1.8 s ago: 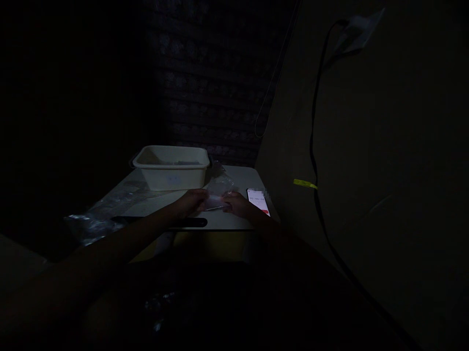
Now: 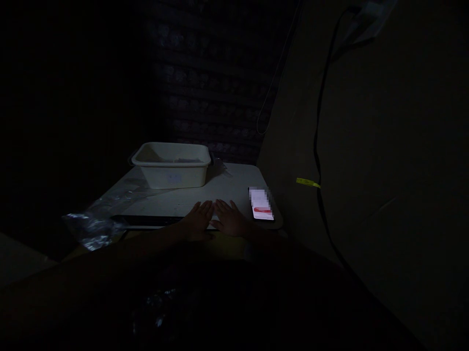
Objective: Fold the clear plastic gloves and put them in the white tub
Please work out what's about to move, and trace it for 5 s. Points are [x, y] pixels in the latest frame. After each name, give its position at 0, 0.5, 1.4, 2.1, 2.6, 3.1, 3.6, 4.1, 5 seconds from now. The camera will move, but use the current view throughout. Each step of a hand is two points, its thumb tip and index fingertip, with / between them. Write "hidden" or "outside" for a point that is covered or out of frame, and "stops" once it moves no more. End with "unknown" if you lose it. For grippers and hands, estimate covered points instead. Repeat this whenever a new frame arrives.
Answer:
clear plastic glove: [215, 216] [217, 214] [212, 203] [195, 164] [189, 175] [188, 163] [188, 163] [188, 163] hidden
clear plastic glove: [221, 165] [221, 165] [221, 165] hidden hidden [219, 161] [229, 172] [219, 171] [230, 186]
left hand: [212, 237]/[215, 209] [209, 231]/[215, 215] [193, 184]/[194, 172] [170, 190]/[176, 186] [175, 194]/[180, 186] [174, 185]/[180, 175] [175, 182]/[178, 164] [190, 197]/[202, 188] [220, 183]/[218, 178]

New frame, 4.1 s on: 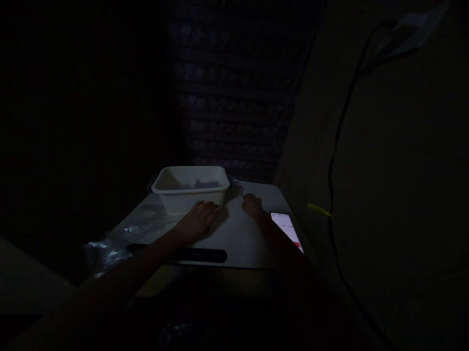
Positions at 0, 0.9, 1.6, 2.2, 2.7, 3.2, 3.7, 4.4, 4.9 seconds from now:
clear plastic glove: [237, 191] [253, 214] [228, 214] [216, 223] [219, 214] [216, 218] [219, 219] [236, 221] [239, 228]
left hand: [208, 223]/[220, 213] [240, 209]/[238, 202] [215, 200]/[217, 200] [208, 194]/[207, 195] [216, 208]/[209, 194] [209, 202]/[206, 196] [202, 199]/[200, 192] [220, 215]/[214, 201] [220, 217]/[218, 204]
right hand: [246, 202]/[244, 202] [260, 187]/[253, 177] [235, 224]/[236, 220] [230, 232]/[229, 231] [234, 220]/[234, 220] [239, 230]/[242, 231] [244, 212]/[246, 205] [257, 216]/[259, 206] [256, 212]/[258, 209]

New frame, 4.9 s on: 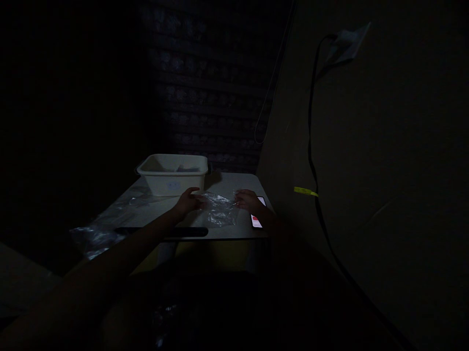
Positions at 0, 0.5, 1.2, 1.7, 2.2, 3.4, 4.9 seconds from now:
left hand: [202, 202]/[199, 191] [201, 200]/[201, 198] [203, 202]/[206, 191] [203, 209]/[209, 195] [203, 213]/[205, 193] [216, 238]/[217, 223] [192, 198]/[199, 202]
right hand: [235, 196]/[236, 194] [229, 206]/[229, 201] [228, 203]/[228, 198] [234, 200]/[232, 184] [237, 205]/[234, 184] [224, 210]/[224, 200] [221, 220]/[219, 210]

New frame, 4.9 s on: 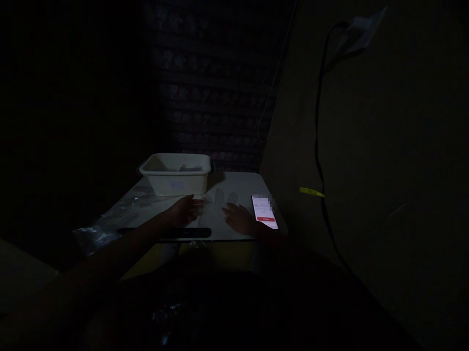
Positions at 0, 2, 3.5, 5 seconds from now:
left hand: [195, 198]/[203, 202] [231, 249]/[235, 240] [223, 250]/[224, 258] [211, 211]/[214, 205]
right hand: [225, 220]/[222, 210] [236, 201]/[235, 202] [229, 212]/[225, 209] [225, 217]/[225, 205]

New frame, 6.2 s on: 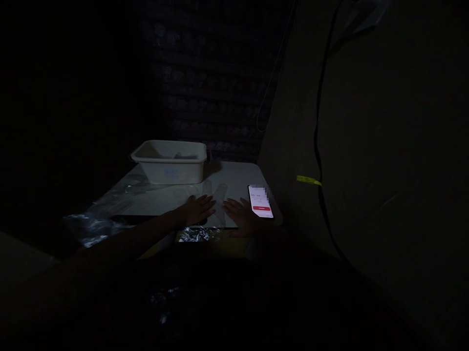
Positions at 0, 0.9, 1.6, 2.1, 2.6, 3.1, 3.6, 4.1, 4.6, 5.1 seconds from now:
clear plastic glove: [213, 211] [209, 210] [197, 206] [192, 207] [193, 208] [197, 208] [198, 207] [196, 209] [200, 206] [206, 207]
left hand: [212, 212]/[216, 203] [213, 209]/[219, 200] [181, 194]/[173, 196] [179, 185]/[179, 187] [176, 182]/[180, 189] [187, 183]/[192, 188] [189, 195]/[192, 189] [191, 212]/[193, 199] [179, 224]/[189, 199] [188, 224]/[202, 214]
right hand: [227, 234]/[221, 207] [222, 243]/[211, 228] [214, 207]/[207, 200] [188, 212]/[186, 203] [191, 207]/[192, 205] [199, 202]/[193, 200] [212, 195]/[207, 192] [194, 207]/[196, 197] [221, 196]/[216, 186] [228, 230]/[220, 210]

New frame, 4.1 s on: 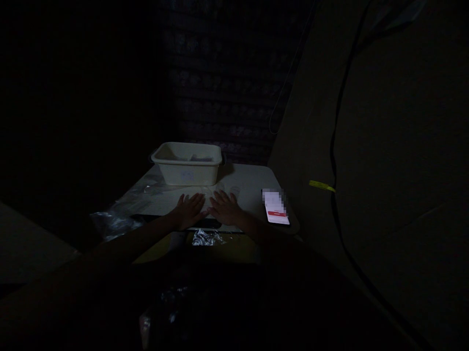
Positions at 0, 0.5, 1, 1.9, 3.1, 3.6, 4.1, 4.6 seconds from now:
clear plastic glove: [210, 211] [214, 209] [220, 209] [223, 209] [222, 203] [222, 203] [226, 204] [235, 205]
left hand: [204, 214]/[206, 201] [193, 226]/[203, 201] [203, 226]/[217, 217] [202, 215]/[205, 217] [203, 210]/[203, 205] [203, 212]/[201, 209] [207, 205]/[204, 204] [226, 207]/[228, 201]
right hand: [208, 210]/[210, 199] [234, 199]/[229, 189] [241, 234]/[234, 214] [239, 215]/[237, 219] [238, 209]/[238, 201] [242, 206]/[240, 201] [241, 208]/[238, 201] [241, 195]/[238, 188]

